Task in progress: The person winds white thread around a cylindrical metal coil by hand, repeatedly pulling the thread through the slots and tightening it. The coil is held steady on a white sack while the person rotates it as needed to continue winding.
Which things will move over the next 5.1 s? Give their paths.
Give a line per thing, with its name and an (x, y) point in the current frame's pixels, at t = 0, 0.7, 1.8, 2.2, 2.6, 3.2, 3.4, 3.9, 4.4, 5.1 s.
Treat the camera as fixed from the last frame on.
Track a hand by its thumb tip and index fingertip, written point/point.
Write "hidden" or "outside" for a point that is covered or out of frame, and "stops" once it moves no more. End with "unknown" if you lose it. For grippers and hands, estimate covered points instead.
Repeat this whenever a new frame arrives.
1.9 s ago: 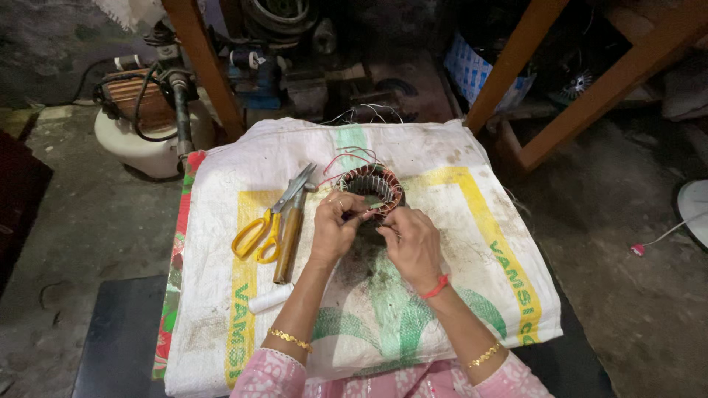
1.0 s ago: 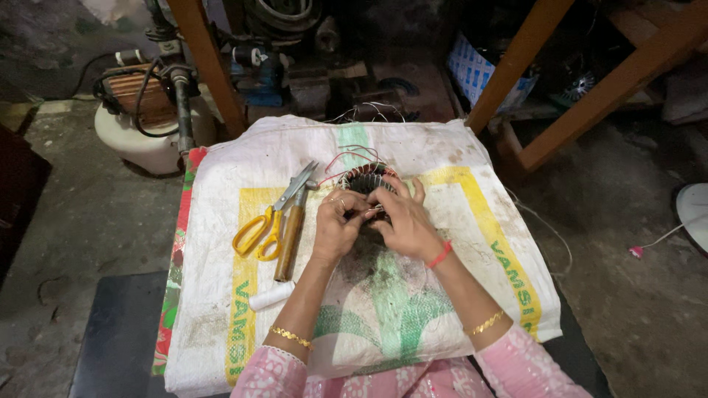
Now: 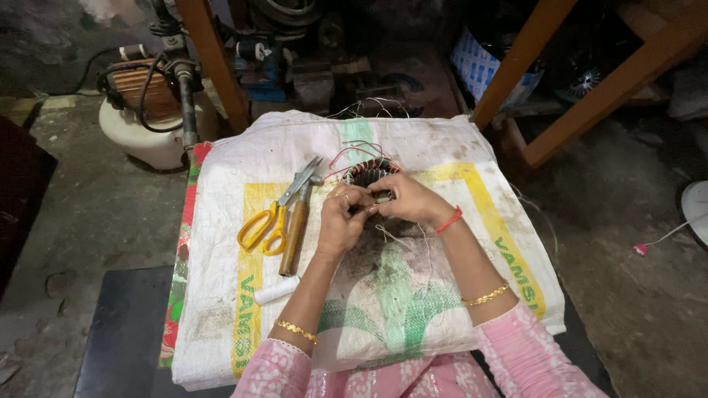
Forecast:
white binding thread: (396, 238) (393, 228) (400, 208) (399, 208) (398, 211) (388, 222) (384, 229) (397, 236) (429, 222) (397, 220)
thin wire lacing needle: hidden hidden (415, 173) (408, 175) (402, 181) hidden hidden hidden hidden (480, 232)
right hand: (377, 211)/(366, 192) (377, 179)/(374, 172) (424, 171)/(431, 171) (415, 174)/(421, 174) (406, 182)/(412, 181) (400, 222)/(398, 212) (403, 234)/(398, 233) (416, 244)/(398, 239) (582, 271)/(573, 247) (395, 233)/(404, 228)

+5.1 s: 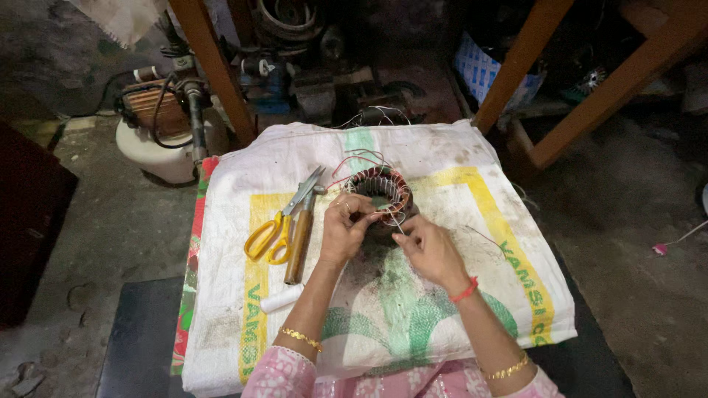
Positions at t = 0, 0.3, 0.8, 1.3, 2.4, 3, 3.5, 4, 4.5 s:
white binding thread: (397, 224) (385, 234) (403, 223) (388, 225) (378, 209) (377, 216) (383, 205) (378, 223) (389, 208)
right hand: (396, 237)/(405, 232) (389, 257)/(392, 258) (423, 238)/(438, 216) (388, 237)/(392, 242) (378, 186)/(375, 200) (379, 217)/(372, 225) (382, 165)/(381, 181) (366, 244)/(363, 246) (401, 185)/(395, 200)

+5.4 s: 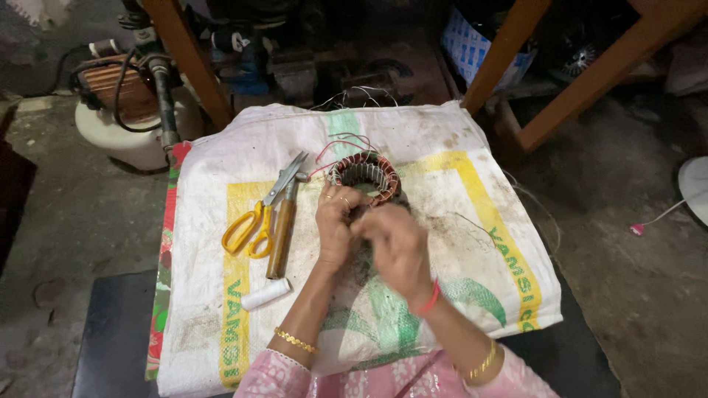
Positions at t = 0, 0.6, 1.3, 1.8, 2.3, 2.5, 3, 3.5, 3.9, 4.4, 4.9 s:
white binding thread: (370, 209) (367, 242) (380, 227) (385, 226) (388, 230) (390, 227) (389, 228) (391, 226) (392, 226) (381, 215) (384, 208)
thin wire lacing needle: (471, 223) (471, 223) (443, 224) (423, 225) (406, 240) (407, 235) (406, 232) (405, 226) (400, 216) (384, 218) hidden
right hand: (373, 224)/(363, 224) (358, 340)/(356, 312) (442, 217)/(456, 220) (432, 235)/(432, 232) (426, 249)/(417, 242) (422, 241)/(416, 237) (418, 239)/(413, 236) (416, 230)/(413, 226) (412, 223)/(409, 219) (394, 226)/(394, 226) (376, 215)/(386, 195)

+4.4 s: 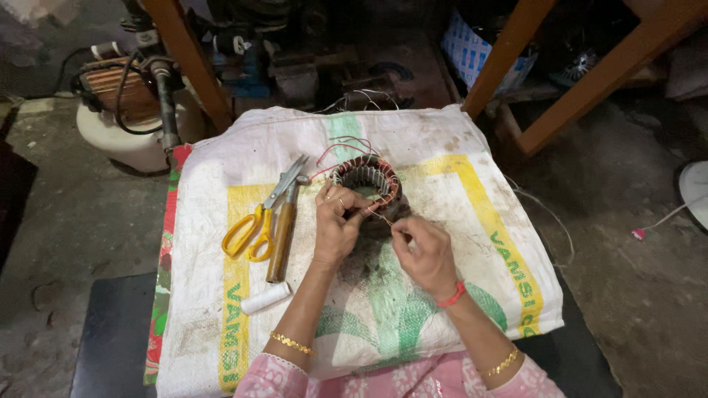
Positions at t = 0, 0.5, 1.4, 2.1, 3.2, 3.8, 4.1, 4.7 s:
white binding thread: (383, 218) (386, 211) (394, 230) (392, 228) (388, 220) stops
thin wire lacing needle: (386, 221) hidden hidden (371, 162) (391, 217) (393, 217) (392, 219) (387, 221)
right hand: (395, 229)/(395, 229) (378, 218)/(388, 198) (375, 210)/(360, 190) (372, 146)/(379, 135) (412, 220)/(400, 213) (419, 222)/(404, 213) (418, 225)/(403, 216) (412, 225)/(399, 219)

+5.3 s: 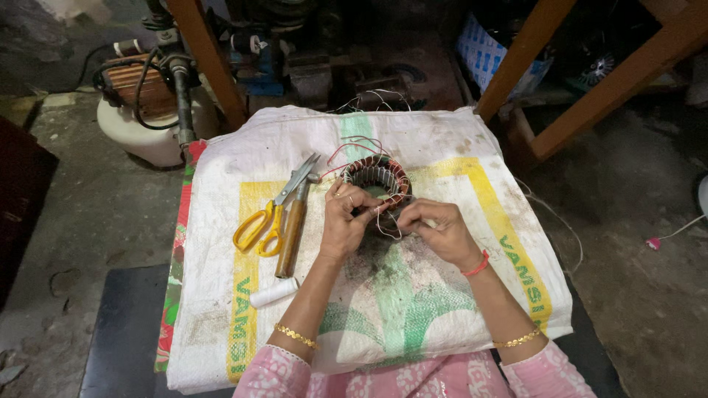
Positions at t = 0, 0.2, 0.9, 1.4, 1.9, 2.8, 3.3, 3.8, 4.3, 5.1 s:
white binding thread: (386, 227) (389, 227) (393, 214) (428, 216) (400, 218) (403, 203) (390, 208) (400, 192) (385, 200) (389, 198)
right hand: (409, 230)/(402, 227) (395, 241)/(396, 236) (411, 210)/(398, 214) (693, 289)/(645, 277) (420, 229)/(441, 197) (428, 208)/(438, 189) (384, 220)/(401, 210) (416, 184)/(401, 188) (399, 175)/(403, 194) (396, 163)/(403, 182)

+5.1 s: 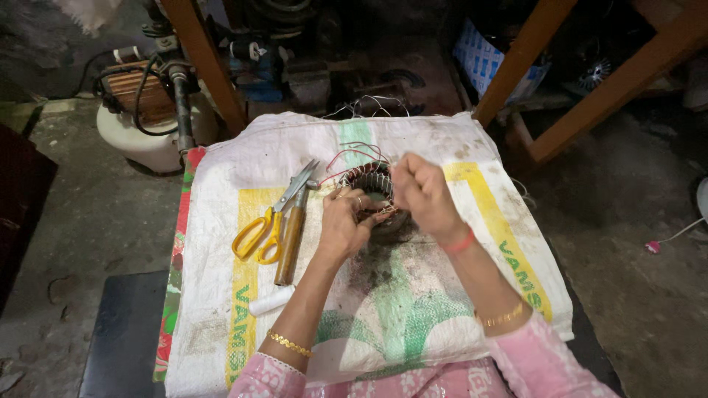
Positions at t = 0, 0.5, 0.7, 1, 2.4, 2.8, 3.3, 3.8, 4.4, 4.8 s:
white binding thread: (389, 203) (397, 212) (399, 200) (385, 203) (382, 248) (385, 248) (380, 248) (383, 247) stops
thin wire lacing needle: hidden hidden hidden hidden (433, 229) (403, 226) (405, 221) (399, 218) hidden hidden
right hand: (397, 169)/(404, 187) (416, 192)/(420, 210) (418, 152)/(425, 173) (395, 188)/(401, 205) (431, 245)/(436, 246) (412, 229)/(415, 231) (415, 224)/(417, 224) (408, 218)/(410, 213) (394, 213)/(383, 191) (388, 217)/(381, 200)

